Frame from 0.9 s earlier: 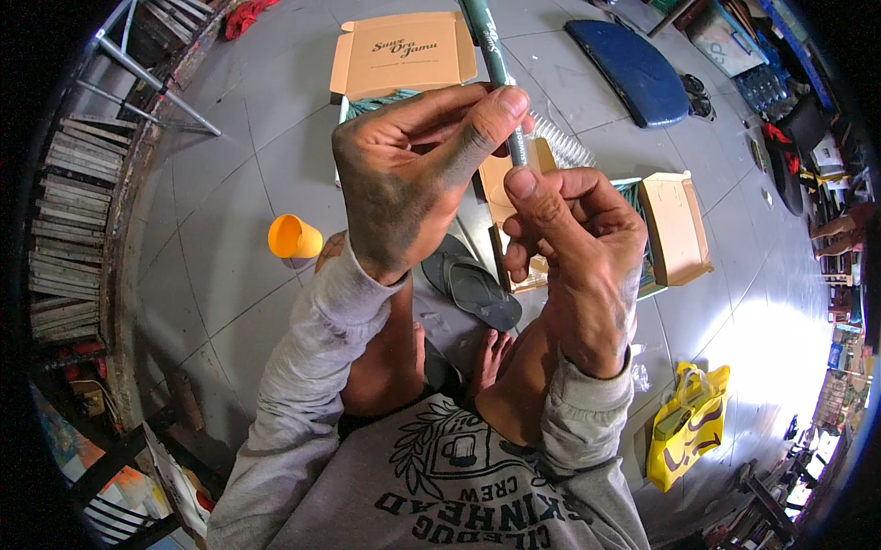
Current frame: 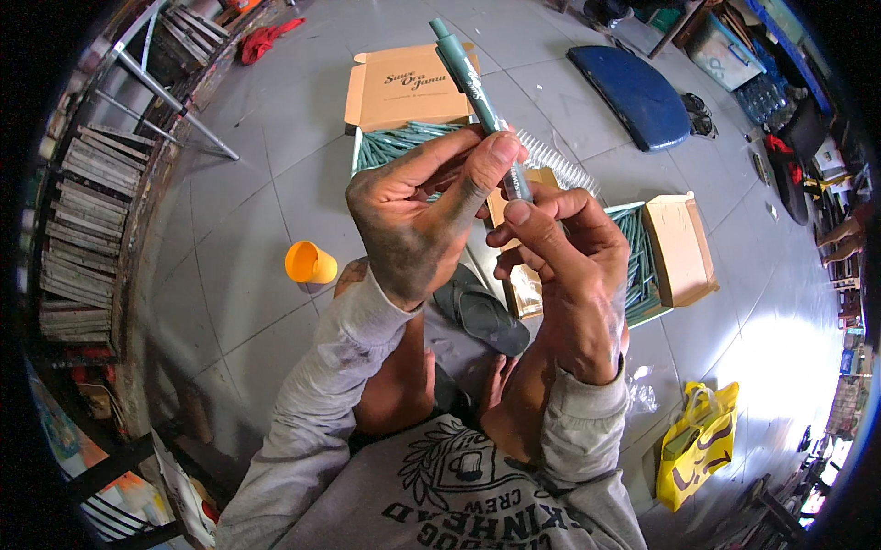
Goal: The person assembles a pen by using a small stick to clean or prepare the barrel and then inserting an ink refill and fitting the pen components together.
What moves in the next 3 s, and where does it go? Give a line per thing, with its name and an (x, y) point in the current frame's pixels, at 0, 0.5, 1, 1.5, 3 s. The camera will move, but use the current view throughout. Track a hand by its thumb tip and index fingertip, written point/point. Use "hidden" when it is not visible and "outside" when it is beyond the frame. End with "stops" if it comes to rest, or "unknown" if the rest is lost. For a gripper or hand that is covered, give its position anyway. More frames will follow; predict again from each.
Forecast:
right hand: (522, 205)/(525, 215) (522, 201)/(517, 201) (523, 198)/(511, 206) (524, 198)/(520, 206) (511, 227)/(517, 228)

